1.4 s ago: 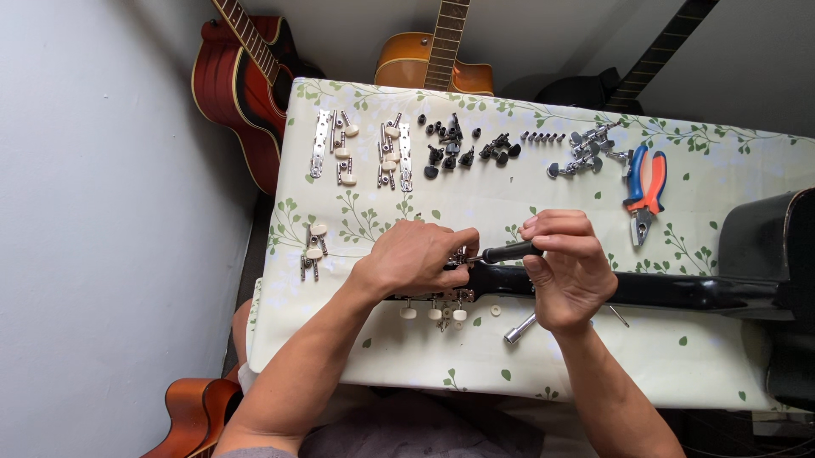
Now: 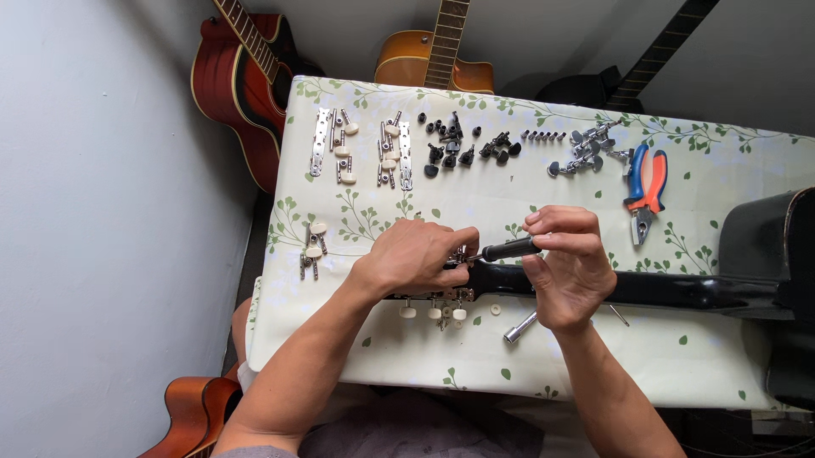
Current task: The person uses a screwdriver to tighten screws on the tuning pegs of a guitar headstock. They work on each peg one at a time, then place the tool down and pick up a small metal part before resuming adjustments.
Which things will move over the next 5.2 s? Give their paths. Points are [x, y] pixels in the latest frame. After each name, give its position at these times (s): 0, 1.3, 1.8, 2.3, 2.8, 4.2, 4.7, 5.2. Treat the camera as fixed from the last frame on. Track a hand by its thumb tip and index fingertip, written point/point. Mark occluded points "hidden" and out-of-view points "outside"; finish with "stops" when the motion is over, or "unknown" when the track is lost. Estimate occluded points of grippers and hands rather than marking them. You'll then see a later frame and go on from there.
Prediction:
right hand: [525, 253]/[536, 242] [524, 252]/[536, 240] [535, 258]/[537, 244] [541, 253]/[537, 243] [533, 257]/[533, 241] [548, 241]/[540, 235] [556, 236]/[539, 238] [554, 236]/[541, 236]

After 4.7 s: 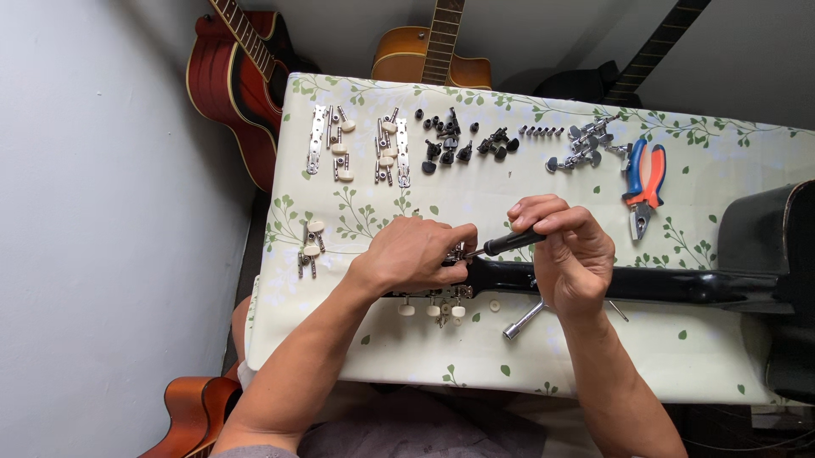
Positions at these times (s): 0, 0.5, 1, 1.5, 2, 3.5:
right hand: [555, 232]/[538, 234] [553, 233]/[540, 233] [535, 242]/[532, 233] [533, 248]/[537, 237] [550, 252]/[537, 237] [471, 265]/[471, 258]

